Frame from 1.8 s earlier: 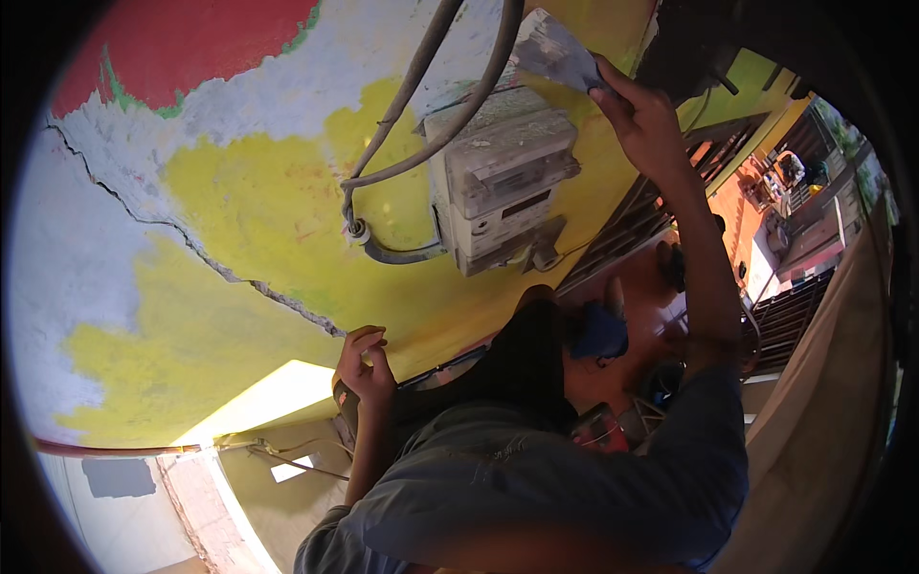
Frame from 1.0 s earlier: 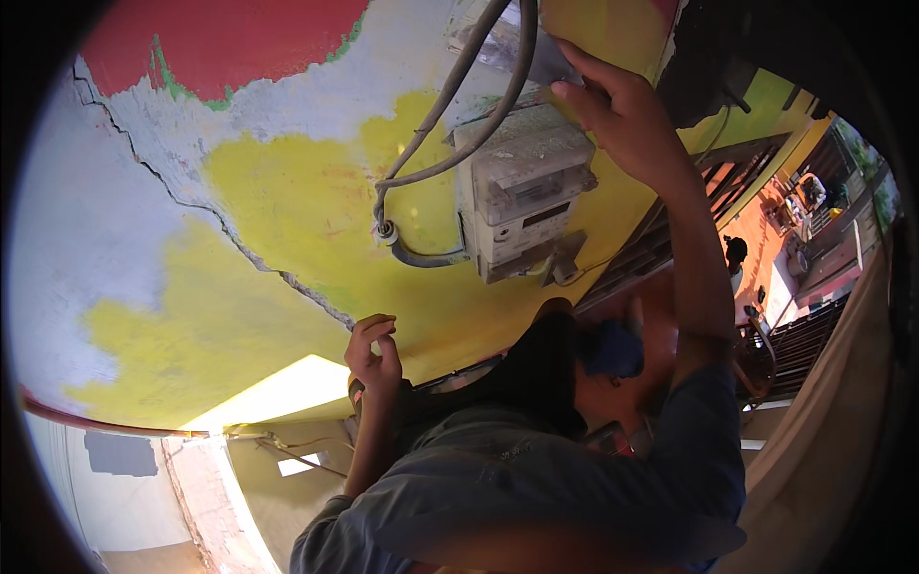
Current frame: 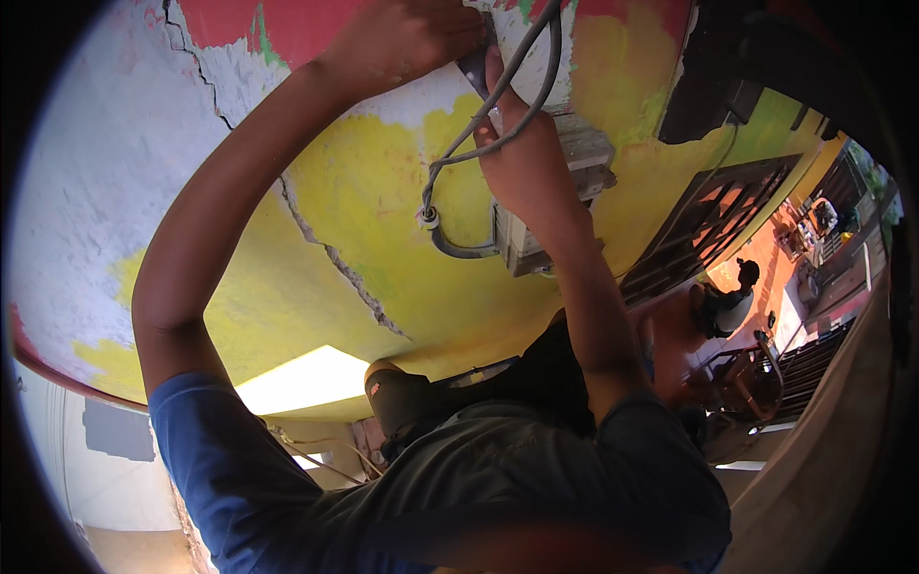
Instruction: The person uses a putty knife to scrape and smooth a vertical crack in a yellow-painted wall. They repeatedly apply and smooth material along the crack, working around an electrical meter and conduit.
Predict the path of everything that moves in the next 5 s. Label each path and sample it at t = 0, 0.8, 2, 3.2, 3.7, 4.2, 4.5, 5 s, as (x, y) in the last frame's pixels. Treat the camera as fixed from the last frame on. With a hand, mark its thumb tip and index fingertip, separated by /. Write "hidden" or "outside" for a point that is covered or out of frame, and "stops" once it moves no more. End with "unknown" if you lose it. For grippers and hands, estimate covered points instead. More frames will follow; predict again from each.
metal putty knife with pale wooden handle: (480, 79) (539, 20) (510, 59) (547, 69) (644, 177) (690, 255) (648, 304) (485, 351)
left hand: (458, 42)/(482, 23) outside (496, 20)/(507, 14) (529, 12)/(523, 6) unknown
right hand: (482, 113)/(494, 46) (542, 64)/(536, 7) (506, 95)/(509, 40) (531, 91)/(542, 27) (544, 92)/(557, 41) (672, 257)/(676, 231) (631, 330)/(632, 328) (529, 388)/(525, 372)

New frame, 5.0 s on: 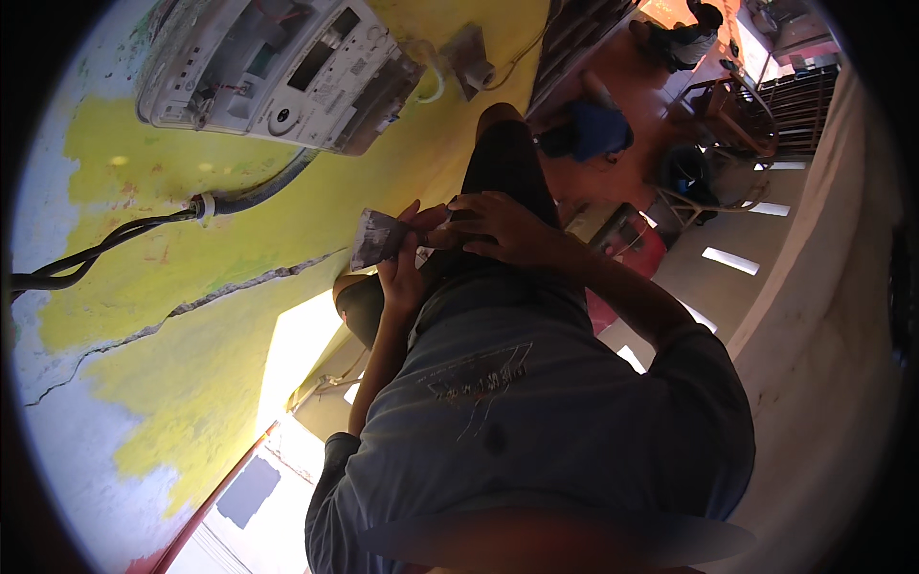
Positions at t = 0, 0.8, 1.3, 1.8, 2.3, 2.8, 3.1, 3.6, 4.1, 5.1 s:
metal putty knife with pale wooden handle: (398, 237) (383, 260) (400, 224) hidden outside hidden outside (529, 68) (406, 227) (75, 330)
left hand: (412, 234)/(419, 206) (403, 253)/(408, 239) (419, 234)/(428, 210) (371, 259)/(386, 240) (363, 262)/(377, 246) (351, 263)/(367, 250) (343, 263)/(358, 250) (369, 256)/(378, 244) (340, 264)/(336, 248) (62, 341)/(61, 354)
right hand: (475, 242)/(463, 223) (495, 148)/(502, 125) (426, 258)/(417, 234) unknown

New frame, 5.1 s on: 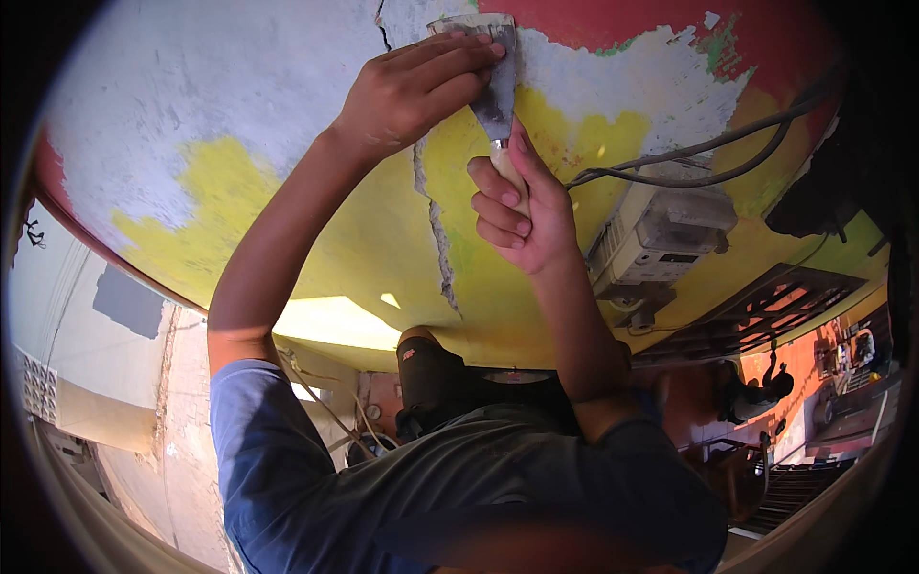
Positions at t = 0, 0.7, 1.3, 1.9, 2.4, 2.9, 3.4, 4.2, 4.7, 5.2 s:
metal putty knife with pale wooden handle: (497, 122) (500, 111) (482, 78) (467, 78) (460, 83) (482, 70) (493, 100) (494, 107) (510, 140) (510, 135)
left hand: (466, 94)/(462, 93) (454, 69)/(454, 69) (435, 53)/(439, 42) (421, 20)/(414, 22) (422, 37)/(410, 45) (442, 34)/(442, 37) (444, 51)/(456, 43) (452, 51)/(450, 62) (460, 74)/(475, 74) (466, 75)/(472, 83)
right hand: (521, 145)/(499, 113) (524, 122)/(502, 88) (518, 96)/(496, 86) (497, 67)/(496, 93) (496, 92)/(490, 109) (515, 99)/(509, 113) (515, 101)/(509, 113) (517, 111)/(510, 129) (527, 137)/(512, 141) (530, 135)/(513, 132)

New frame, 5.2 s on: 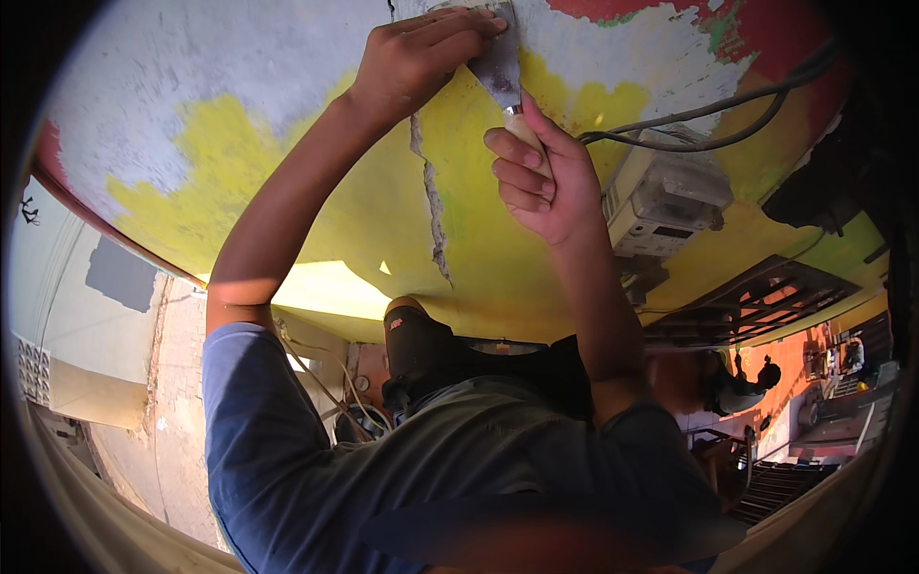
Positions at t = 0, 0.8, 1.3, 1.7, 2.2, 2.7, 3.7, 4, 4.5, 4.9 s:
metal putty knife with pale wooden handle: (508, 95) (504, 76) (505, 94) (496, 87) (494, 55) (494, 60) (499, 45) (493, 22) outside outside
left hand: (468, 36)/(474, 44) (468, 24)/(476, 29) (458, 34)/(463, 40) (464, 30)/(453, 41) (457, 13)/(456, 19) (448, 19)/(458, 18) outside outside outside outside
right hand: (528, 97)/(512, 91) (528, 87)/(522, 102) (522, 93)/(510, 98) (522, 92)/(516, 111) (526, 75)/(523, 99) (525, 78)/(513, 87) (519, 34)/(531, 76) (523, 34)/(544, 76) (520, 1)/(545, 44) outside/(545, 13)

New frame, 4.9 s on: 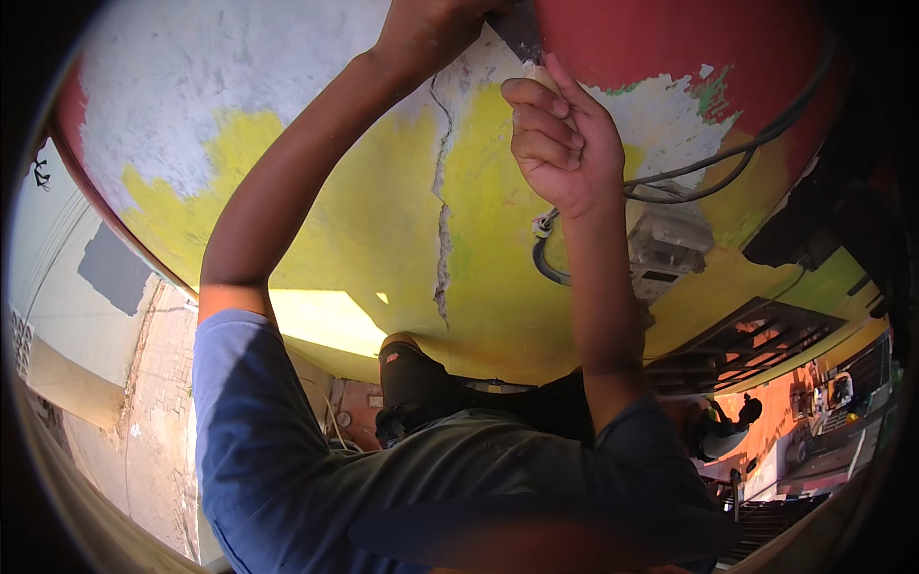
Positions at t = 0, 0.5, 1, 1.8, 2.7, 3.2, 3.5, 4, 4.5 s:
metal putty knife with pale wooden handle: (528, 53) outside (510, 142) (495, 352) (470, 329) (454, 315) (422, 339) (433, 325) (459, 325)
left hand: outside outside (471, 111)/(475, 107) (444, 365)/(439, 359) (466, 339)/(485, 347) (434, 329)/(461, 331) (436, 335)/(462, 339) (438, 335)/(465, 340) (451, 341)/(479, 339)
right hand: (552, 46)/(570, 87) outside/(569, 30) (535, 157)/(516, 157) (505, 372)/(504, 363) (471, 345)/(473, 337) (453, 330)/(456, 324) (439, 346)/(439, 337) (440, 342)/(436, 333) (460, 351)/(454, 339)

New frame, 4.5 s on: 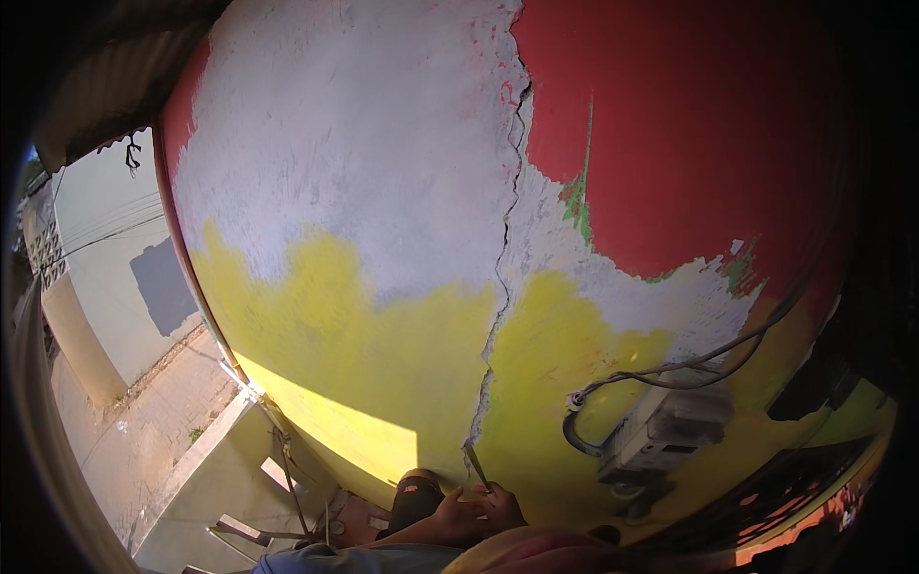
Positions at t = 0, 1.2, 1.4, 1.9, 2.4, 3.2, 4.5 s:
metal putty knife with pale wooden handle: (481, 476) hidden hidden hidden hidden (496, 527) (546, 345)
left hand: (469, 490)/(497, 493) (494, 494)/(574, 498) (546, 508)/(656, 516) (646, 556)/(686, 572) (463, 528)/(523, 551) outside (514, 310)/(539, 293)
right hand: (476, 500)/(473, 488) (505, 526)/(496, 510) (504, 528)/(496, 513) (506, 538)/(499, 522) (505, 545)/(498, 530) (504, 549)/(498, 534) (553, 363)/(549, 326)

